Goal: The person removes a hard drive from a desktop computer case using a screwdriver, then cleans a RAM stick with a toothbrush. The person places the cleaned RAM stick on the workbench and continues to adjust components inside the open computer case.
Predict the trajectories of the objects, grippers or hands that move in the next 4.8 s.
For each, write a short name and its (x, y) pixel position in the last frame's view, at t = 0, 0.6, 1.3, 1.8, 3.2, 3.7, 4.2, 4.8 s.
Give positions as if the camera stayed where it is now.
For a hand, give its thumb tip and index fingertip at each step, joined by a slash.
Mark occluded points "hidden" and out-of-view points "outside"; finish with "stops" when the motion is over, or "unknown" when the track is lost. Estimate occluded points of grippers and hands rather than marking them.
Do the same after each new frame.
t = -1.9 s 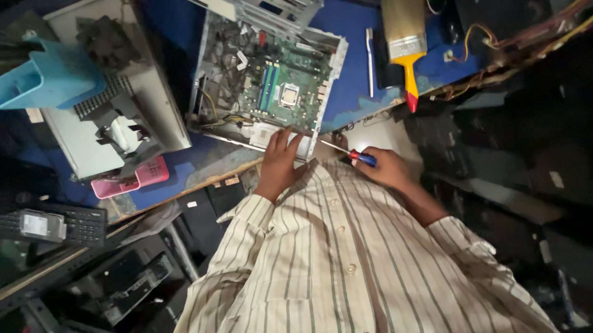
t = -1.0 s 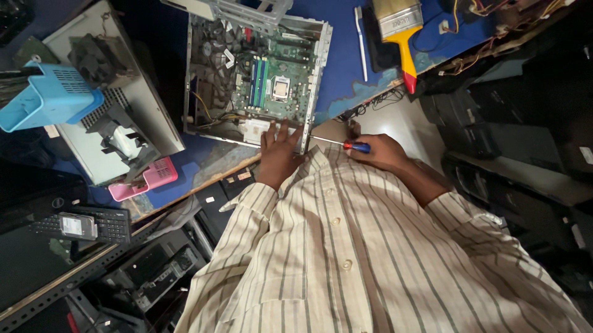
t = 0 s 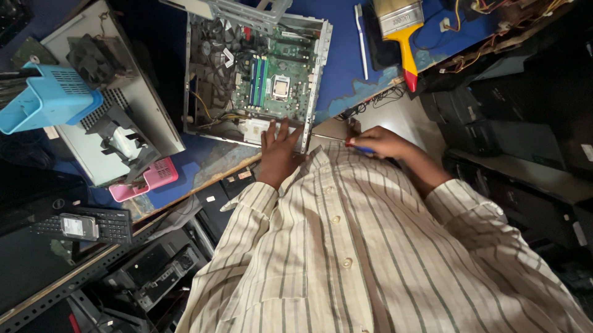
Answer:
screwdriver with blue and red handle: (347, 142) (347, 138) (345, 137) (345, 137) (344, 129) stops
right hand: (354, 141)/(354, 150) (353, 149)/(355, 133) (355, 149)/(350, 135) (352, 147)/(348, 133) (351, 135)/(352, 131) stops

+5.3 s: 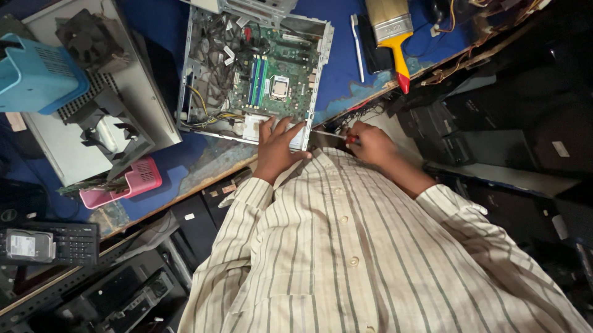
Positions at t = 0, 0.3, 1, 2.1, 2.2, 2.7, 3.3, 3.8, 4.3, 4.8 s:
screwdriver with blue and red handle: (346, 138) (345, 136) (349, 139) (346, 142) (346, 142) (346, 141) (348, 138) (347, 137) (358, 133) (338, 153)
left hand: (310, 159)/(303, 124) (309, 158)/(303, 123) (315, 130)/(313, 129) (314, 128)/(315, 126) (315, 127)/(315, 124) (313, 132)/(314, 128) (314, 129)/(315, 124) (314, 127)/(314, 121) (297, 122)/(298, 116) (139, 123)/(140, 122)
right hand: (350, 145)/(351, 137) (350, 144)/(347, 134) (349, 142)/(350, 138) (349, 148)/(344, 139) (349, 150)/(346, 140) (353, 148)/(348, 138) (352, 144)/(350, 135) (350, 142)/(356, 133) (359, 138)/(364, 126) (342, 159)/(345, 150)

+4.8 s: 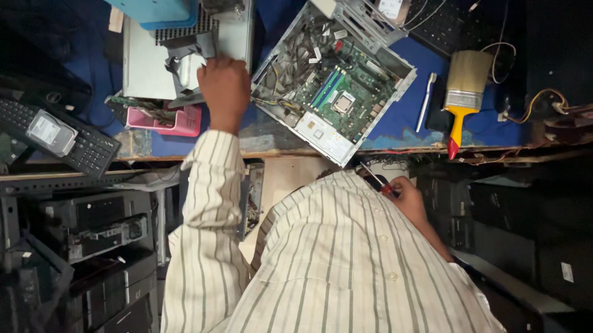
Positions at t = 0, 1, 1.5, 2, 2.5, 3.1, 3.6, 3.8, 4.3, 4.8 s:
screwdriver with blue and red handle: (383, 186) (410, 188) (388, 186) stops
left hand: (241, 72)/(242, 72) (327, 139)/(326, 128) (357, 174)/(355, 140) stops
right hand: (384, 193)/(391, 187) (409, 192)/(409, 190) (390, 194)/(391, 188) (386, 192)/(387, 187) (388, 191)/(389, 185) (387, 191)/(388, 185) (393, 197)/(389, 187) (392, 198)/(387, 193) (393, 184)/(386, 195) (392, 188)/(389, 194)

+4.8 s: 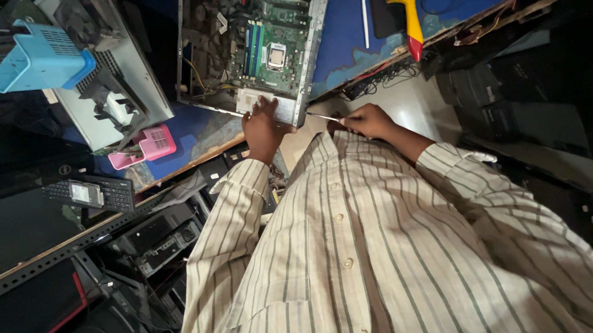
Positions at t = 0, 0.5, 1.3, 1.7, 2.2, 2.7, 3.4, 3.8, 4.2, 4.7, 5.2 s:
right hand: (343, 122)/(347, 128) (348, 123)/(340, 134) (348, 121)/(346, 130) (347, 125)/(346, 120) (356, 116)/(351, 121) (353, 115)/(352, 127) (350, 125)/(353, 123) (350, 130)/(358, 123) (350, 129)/(352, 118) (351, 126)/(351, 119) (354, 125)/(352, 116)

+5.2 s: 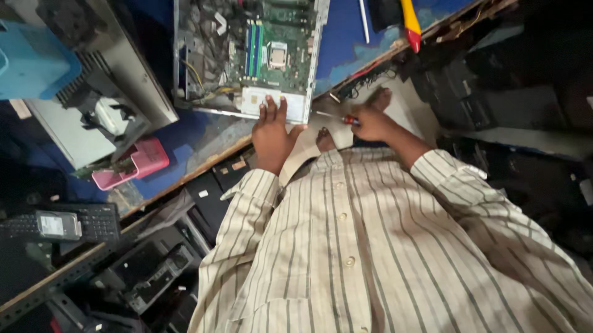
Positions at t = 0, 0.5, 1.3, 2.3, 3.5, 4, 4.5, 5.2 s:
screwdriver with blue and red handle: (344, 118) (345, 113) (344, 117) (345, 113) (335, 122) (328, 116) (339, 111) (309, 120)
left hand: (307, 127)/(281, 97) (304, 126)/(280, 97) (304, 124)/(279, 95) (304, 124)/(279, 95) (306, 126)/(279, 97) (307, 126)/(279, 96) (303, 124)/(277, 93) (282, 122)/(281, 117)
right hand: (353, 126)/(351, 117) (354, 122)/(348, 115) (351, 124)/(348, 116) (348, 119)/(351, 112) (320, 111)/(320, 115) (317, 110)/(313, 108) (324, 104)/(320, 102) (302, 118)/(297, 117)

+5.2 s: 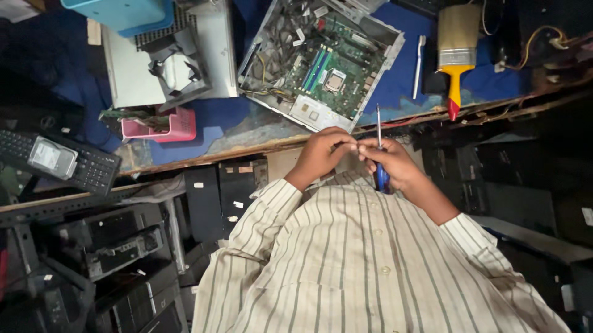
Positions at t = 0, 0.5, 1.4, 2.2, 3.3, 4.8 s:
screwdriver with blue and red handle: (381, 153) (399, 160) (407, 108) (399, 78) stops
left hand: (353, 146)/(353, 142) (221, 64)/(223, 66) (317, 135)/(316, 126) (305, 128)/(296, 118) (304, 114)/(298, 113) (281, 129)/(266, 112)
right hand: (363, 150)/(357, 147) (388, 147)/(383, 148) (396, 108)/(410, 112) (401, 77)/(407, 70) (321, 126)/(330, 120) (307, 127)/(288, 117)

